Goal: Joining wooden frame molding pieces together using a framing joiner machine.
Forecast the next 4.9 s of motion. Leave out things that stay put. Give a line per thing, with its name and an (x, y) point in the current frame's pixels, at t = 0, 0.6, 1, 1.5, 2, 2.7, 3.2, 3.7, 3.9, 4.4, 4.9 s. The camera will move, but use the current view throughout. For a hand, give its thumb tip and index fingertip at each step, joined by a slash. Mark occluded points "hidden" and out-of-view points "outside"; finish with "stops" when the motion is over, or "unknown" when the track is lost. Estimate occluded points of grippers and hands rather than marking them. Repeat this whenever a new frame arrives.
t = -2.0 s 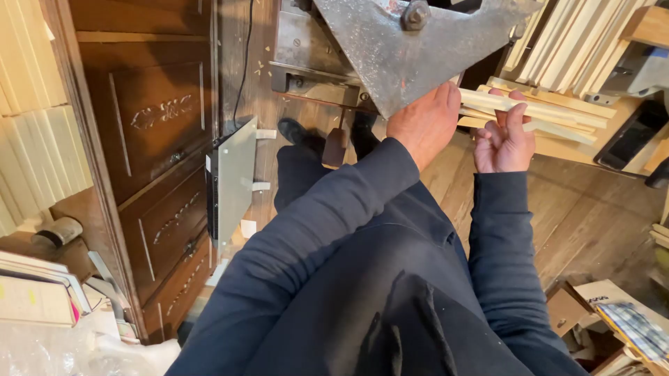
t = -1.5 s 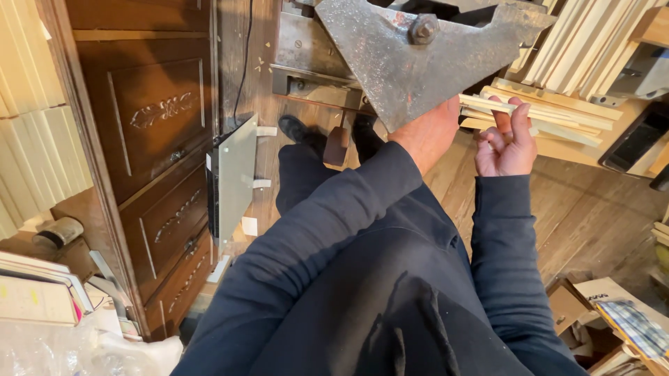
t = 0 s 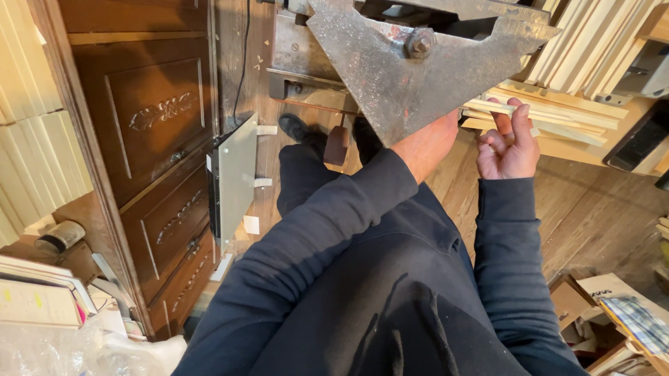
light wooden molding strip: (481, 104) (483, 106) (487, 106) (492, 109) (475, 114) (502, 124) (493, 121) (466, 110) (461, 109) (454, 104) (453, 108)
left hand: (431, 121)/(436, 92) (455, 129)/(435, 105) (455, 130)/(434, 104) (446, 109)/(452, 85) (432, 115)/(438, 108) (439, 118)/(452, 105) (443, 115)/(460, 106) (431, 108)/(434, 101) (426, 109)/(430, 99) (428, 105)/(431, 90) (431, 108)/(437, 89)
right hand: (529, 108)/(514, 103) (530, 107)/(515, 104) (533, 107)/(518, 103) (548, 119)/(534, 115) (544, 128)/(529, 119) (556, 149)/(571, 142) (568, 162)/(565, 159) (512, 124)/(512, 109) (525, 85)/(519, 79) (474, 105)/(469, 98) (465, 106)/(472, 107)

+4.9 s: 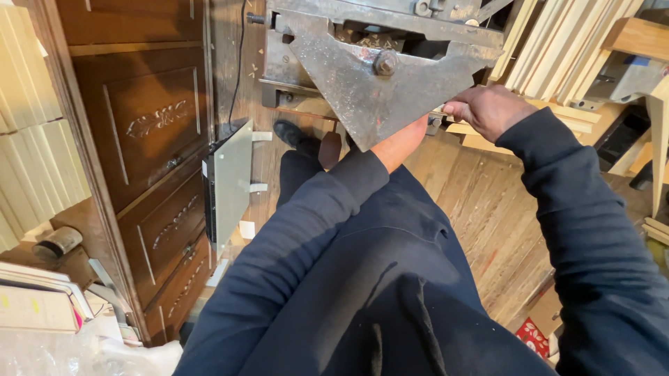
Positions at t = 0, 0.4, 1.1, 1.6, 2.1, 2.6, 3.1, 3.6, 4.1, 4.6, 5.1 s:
light wooden molding strip: (437, 111) (436, 106) (448, 114) (452, 118) (453, 120) hidden hidden hidden hidden hidden hidden
left hand: (416, 112)/(421, 94) (403, 104)/(411, 81) (421, 116)/(422, 106) (425, 116)/(427, 101) (409, 107)/(424, 98) (384, 100)/(407, 86) (382, 101)/(406, 89) (393, 102)/(414, 91) (381, 102)/(404, 89) (422, 125)/(416, 98) (414, 117)/(407, 93)
right hand: (448, 108)/(455, 109) (446, 105)/(448, 101) (458, 115)/(456, 112) (459, 113)/(465, 115) (460, 116)/(463, 114) (463, 114)/(464, 113) (463, 114)/(463, 109) (463, 111)/(463, 107) (463, 109)/(464, 105) (461, 110)/(460, 106) (449, 110)/(449, 103)

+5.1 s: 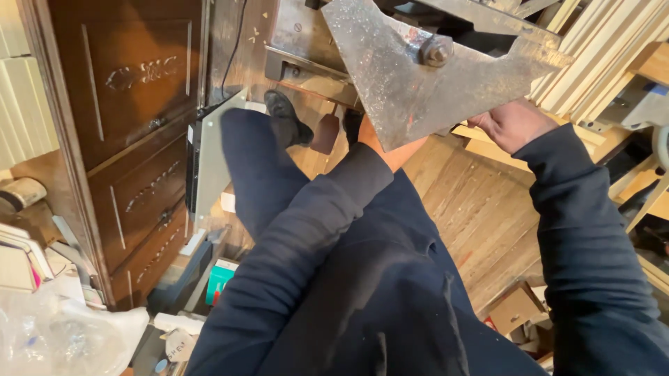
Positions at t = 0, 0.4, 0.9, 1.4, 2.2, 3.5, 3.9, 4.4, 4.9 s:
left hand: (434, 119)/(430, 92) (431, 122)/(429, 94) (428, 106)/(431, 92) (421, 106)/(425, 92) (437, 103)/(440, 97) (429, 86)/(428, 59) (427, 96)/(428, 82) (433, 99)/(433, 80) (434, 108)/(431, 84)
right hand: (469, 117)/(469, 109) (472, 121)/(471, 118) (468, 111)/(466, 106) (469, 110)/(469, 110) (471, 106)/(473, 111) (464, 99)/(464, 104) (464, 106)/(467, 112) stops

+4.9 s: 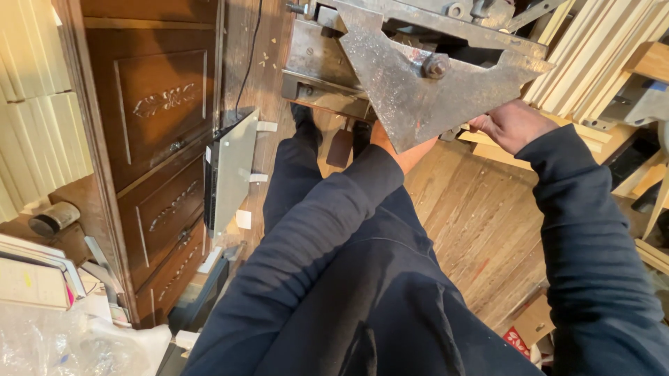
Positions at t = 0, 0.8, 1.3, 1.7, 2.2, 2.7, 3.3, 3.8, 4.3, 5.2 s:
light wooden molding strip: hidden hidden hidden (460, 106) (479, 108) (499, 117) (501, 120) (499, 119) (498, 121) (496, 115)
left hand: (438, 126)/(434, 105) (434, 125)/(437, 103) (436, 128)/(434, 100) (431, 103)/(428, 93) (447, 109)/(442, 100) (451, 105)/(445, 99) (454, 118)/(452, 107) (452, 121)/(452, 107) (452, 120)/(453, 107) (447, 114)/(448, 101)
right hand: (472, 122)/(472, 116) (474, 118)/(472, 110) (474, 118)/(473, 115) (499, 103)/(498, 88) (479, 156)/(475, 147) (543, 140)/(560, 139) (538, 134)/(545, 134) (536, 133)/(544, 133) (538, 133)/(544, 133) (545, 143)/(543, 138)

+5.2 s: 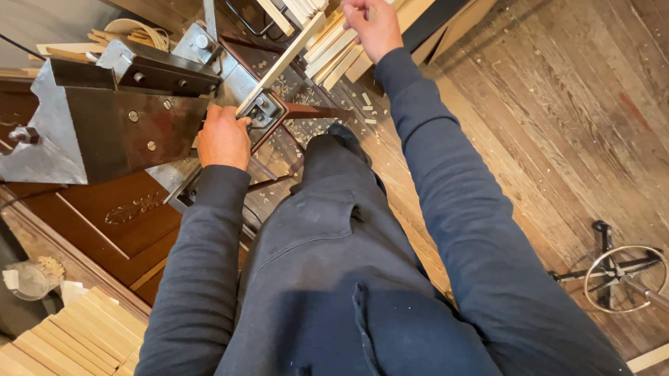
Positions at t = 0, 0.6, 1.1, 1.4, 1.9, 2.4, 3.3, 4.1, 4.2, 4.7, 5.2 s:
light wooden molding strip: (276, 69) (278, 71) (275, 73) (276, 74) (264, 90) (239, 132) hidden hidden (263, 112) (245, 115) (246, 115)
left hand: (248, 120)/(236, 116) (249, 121)/(237, 118) (248, 121)/(237, 118) (248, 122)/(238, 119) (246, 123)/(237, 126) (239, 151)/(237, 150) (304, 112)/(298, 102) (239, 121)/(239, 110) (234, 123)/(237, 110) (241, 140)/(236, 132) (245, 140)/(240, 132)
right hand: (348, 9)/(346, 9) (327, 24)/(330, 13) (326, 22)/(328, 14) (327, 22)/(329, 14) (355, 17)/(345, 28) (240, 102)/(245, 97) (265, 94)/(281, 83) (268, 99)/(293, 90) (259, 104)/(282, 93) (240, 110)/(266, 102) (238, 110)/(263, 102)

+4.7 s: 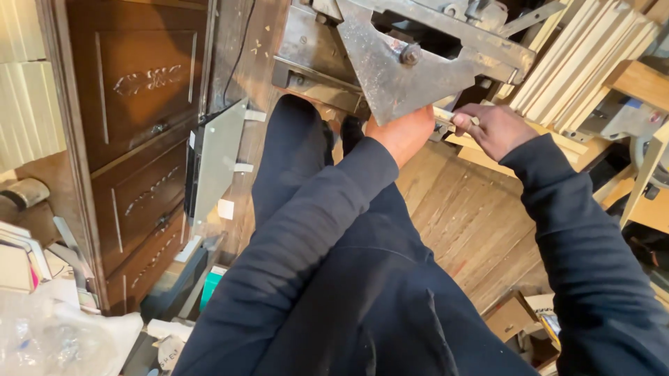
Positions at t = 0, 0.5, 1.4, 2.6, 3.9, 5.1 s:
light wooden molding strip: (443, 115) (443, 115) (446, 115) (447, 113) (442, 111) (473, 200)
left hand: (413, 115)/(415, 100) (412, 117)/(414, 103) (418, 114)/(417, 102) (414, 113)/(417, 104) (422, 99)/(419, 88) (459, 170)/(463, 169)
right hand: (455, 118)/(457, 128) (455, 116)/(457, 125) (459, 115)/(462, 125) (458, 115)/(462, 124) (456, 110)/(460, 118) (493, 206)/(454, 213)

